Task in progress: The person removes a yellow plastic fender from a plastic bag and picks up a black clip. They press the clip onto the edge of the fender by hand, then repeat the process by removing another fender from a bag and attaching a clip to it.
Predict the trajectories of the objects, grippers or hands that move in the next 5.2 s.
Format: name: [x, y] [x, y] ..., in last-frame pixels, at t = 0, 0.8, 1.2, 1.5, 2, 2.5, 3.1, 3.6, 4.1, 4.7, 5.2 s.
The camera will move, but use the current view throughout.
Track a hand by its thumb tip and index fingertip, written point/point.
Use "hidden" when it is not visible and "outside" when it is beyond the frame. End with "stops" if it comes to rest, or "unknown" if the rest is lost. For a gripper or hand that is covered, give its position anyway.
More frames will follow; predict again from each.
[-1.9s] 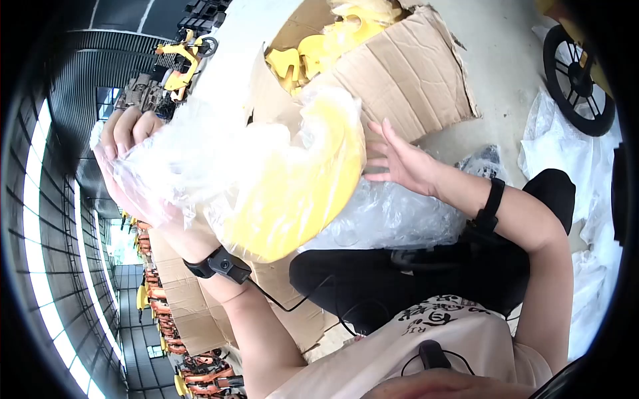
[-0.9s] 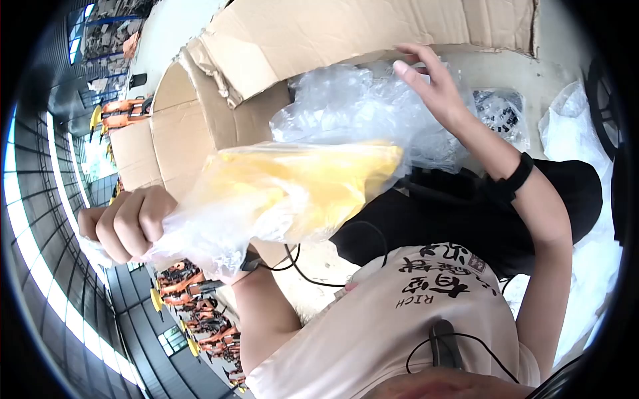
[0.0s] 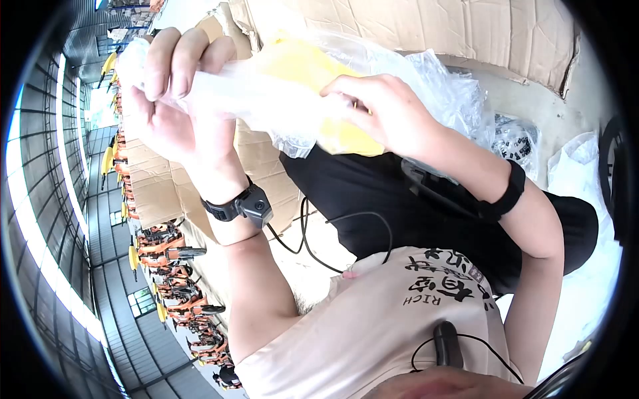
yellow plastic fender: [319, 90] [414, 116] [411, 113] [408, 113] [430, 112] [406, 118] [436, 140] [445, 139] stops
clear plastic bag: [270, 95] [332, 102] [342, 104] [339, 98] stops

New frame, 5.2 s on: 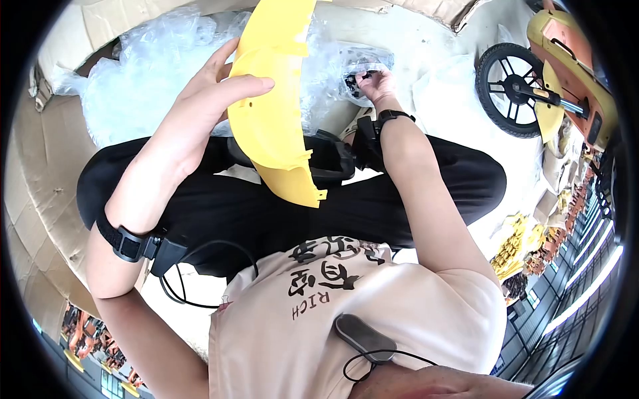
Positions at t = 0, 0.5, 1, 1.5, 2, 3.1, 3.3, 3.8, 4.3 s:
yellow plastic fender: [275, 110] [270, 110] [262, 110] [274, 88] [294, 67] [292, 68] [292, 73] [302, 76] [298, 73]
handful of black clips: [367, 76] [366, 86] [381, 55] [385, 62] [409, 66] [425, 46] stops
left hand: [273, 77]/[245, 46] [269, 83]/[247, 48] [247, 83]/[233, 48] [250, 77]/[240, 41] [267, 110]/[247, 21] [279, 88]/[254, 21] [262, 115]/[259, 28] [292, 108]/[261, 26] [296, 99]/[258, 26]
right hand: [374, 60]/[371, 57] [353, 82]/[360, 90] [389, 45]/[347, 32] [383, 43]/[351, 48] [404, 36]/[378, 33] [415, 30]/[404, 52] [413, 31]/[400, 51] [409, 35]/[388, 51] [412, 33]/[389, 50]

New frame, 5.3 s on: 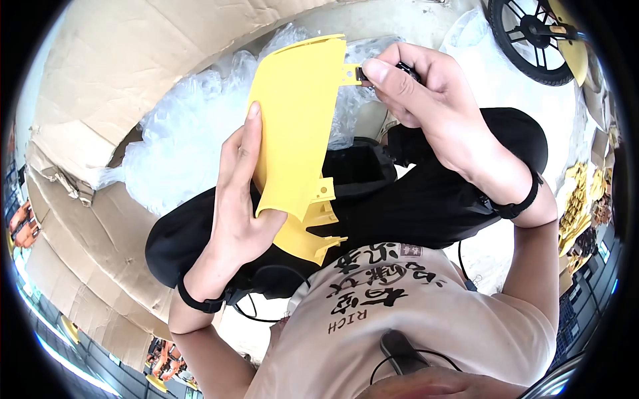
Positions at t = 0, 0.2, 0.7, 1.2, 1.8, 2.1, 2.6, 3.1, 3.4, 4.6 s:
yellow plastic fender: [297, 145] [300, 149] [288, 145] [296, 157] [252, 136] [256, 139] [253, 135] [254, 137] [265, 133] [285, 141]
handful of black clips: [405, 72] [401, 76] hidden hidden [376, 85] [360, 91] [351, 124] [354, 135] [357, 142] hidden
black metal clip: [362, 74] [356, 79] [344, 73] [345, 81] [271, 32] [272, 32] [281, 34] [291, 34] [322, 46] [344, 63]
black metal clip: hidden hidden hidden hidden hidden hidden hidden [328, 136] [324, 158] [324, 183]
left hand: [271, 191]/[253, 106] [276, 188]/[257, 106] [274, 180]/[244, 101] [275, 190]/[252, 108] [237, 176]/[201, 99] [238, 174]/[206, 100] [243, 166]/[202, 96] [249, 169]/[202, 96] [262, 170]/[209, 99] [278, 167]/[237, 100]
right hand: [371, 66]/[369, 87] [366, 72]/[369, 89] [368, 64]/[361, 89] [362, 75]/[343, 98] [376, 54]/[324, 61] [368, 73]/[326, 77] [346, 108]/[305, 102] [337, 129]/[308, 132] [337, 154]/[317, 156] [334, 182]/[330, 188]

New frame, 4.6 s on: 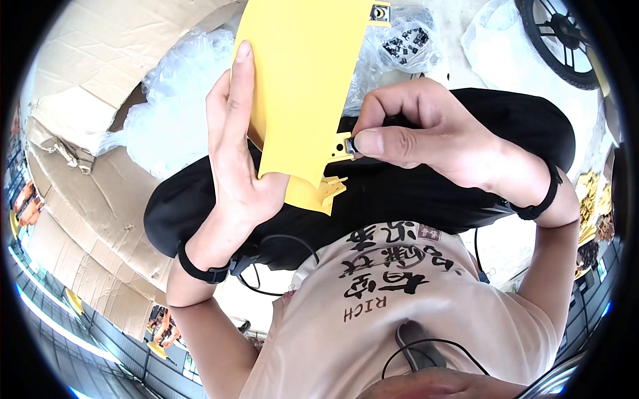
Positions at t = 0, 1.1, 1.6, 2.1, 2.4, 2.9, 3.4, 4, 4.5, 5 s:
yellow plastic fender: [305, 95] [303, 101] [273, 99] [273, 103] [284, 111] [288, 120] [293, 127] [301, 130] [302, 132] [310, 137]
handful of black clips: hidden hidden [389, 92] [379, 94] [395, 108] [392, 98] [384, 97] [392, 118] [384, 105] [377, 117]
black metal clip: [379, 13] outside hidden hidden hidden hidden [262, 18] [280, 17] [280, 21] [293, 23]
black metal clip: [351, 146] [339, 125] [305, 101] [297, 91] [281, 73] [268, 65] [253, 55] [267, 51] [267, 54] [275, 53]
black metal clip: hidden hidden hidden hidden hidden hidden hidden [361, 109] [347, 123] [335, 137]
left hand: [294, 125]/[249, 45] [294, 124]/[251, 46] [256, 132]/[221, 48] [255, 129]/[219, 50] [256, 118]/[238, 58] [253, 115]/[242, 60] [246, 99]/[268, 87] [250, 92]/[275, 83] [250, 87]/[280, 84] [256, 85]/[290, 84]
right hand: [365, 145]/[357, 153] [367, 115]/[335, 134] [385, 50]/[337, 75] [376, 64]/[333, 72] [379, 78]/[341, 84] [380, 70]/[337, 74] [374, 72]/[349, 81] [372, 94]/[360, 103] [356, 119]/[348, 119] [345, 132]/[349, 136]

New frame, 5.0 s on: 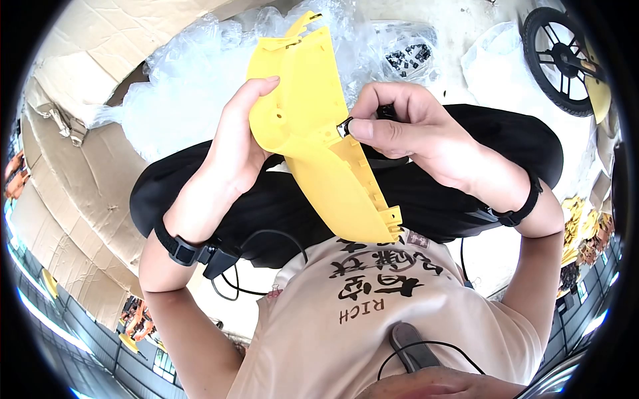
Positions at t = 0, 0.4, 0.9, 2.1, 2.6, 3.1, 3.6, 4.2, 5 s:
yellow plastic fender: [315, 130] [313, 136] [312, 144] [299, 122] [300, 122] [302, 123] [306, 124] [325, 133] [327, 145]
handful of black clips: [387, 113] [385, 119] [374, 131] [401, 90] [390, 88] [392, 80] [401, 95] [400, 87] [398, 104]
black metal clip: [316, 18] [321, 18] [325, 28] outside outside outside outside hidden hidden
black metal clip: [293, 44] [295, 46] [302, 53] [265, 36] [267, 34] [271, 35] [278, 38] [283, 42] [302, 50]
black metal clip: [345, 128] [337, 135] [325, 151] [315, 147] [317, 148] [321, 151] [324, 158] [327, 190] [323, 222]
left hand: [272, 70]/[301, 78] [273, 73]/[304, 80] [275, 79]/[307, 82] [246, 73]/[281, 71] [246, 70]/[283, 69] [250, 71]/[285, 71] [255, 74]/[290, 75] [267, 93]/[308, 84] [271, 95]/[320, 94]
right hand: [357, 123]/[358, 129] [348, 137]/[348, 137] [333, 154]/[340, 149] [405, 48]/[372, 76] [397, 53]/[356, 71] [381, 83]/[349, 66] [373, 108]/[362, 83] [377, 90]/[357, 77] [360, 118]/[355, 103]

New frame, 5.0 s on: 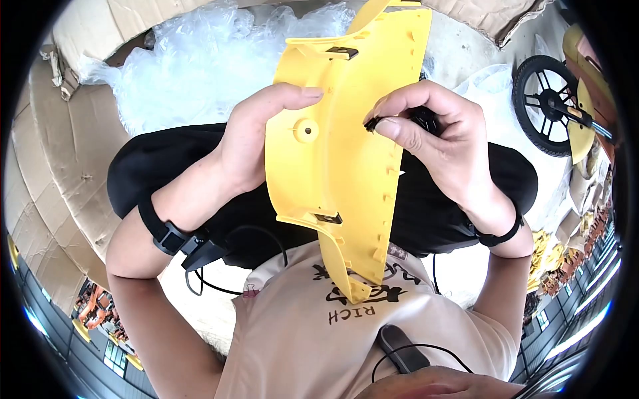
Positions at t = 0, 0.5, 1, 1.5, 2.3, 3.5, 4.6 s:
handful of black clips: [419, 119] [398, 117] [378, 116] [382, 118] [407, 134] [404, 112] [378, 119]
black metal clip: hidden [418, 9] [419, 11] [426, 19] [419, 17] [407, 48] [407, 56]
black metal clip: [342, 52] [351, 58] [353, 60] [359, 69] [352, 64] [351, 81] [361, 86]
black metal clip: [329, 217] [331, 220] [334, 220] [335, 227] [333, 220] [328, 184] [336, 188]
left hand: [306, 84]/[344, 96] [315, 82]/[347, 100] [316, 81]/[349, 99] [325, 90]/[357, 110] [318, 89]/[353, 107] [304, 99]/[344, 56] [315, 109]/[333, 92]
right hand: [384, 125]/[381, 111] [387, 117]/[377, 117] [391, 116]/[367, 104] [392, 133]/[371, 108] [418, 144]/[384, 123] [407, 126]/[369, 95] [388, 132]/[359, 112]

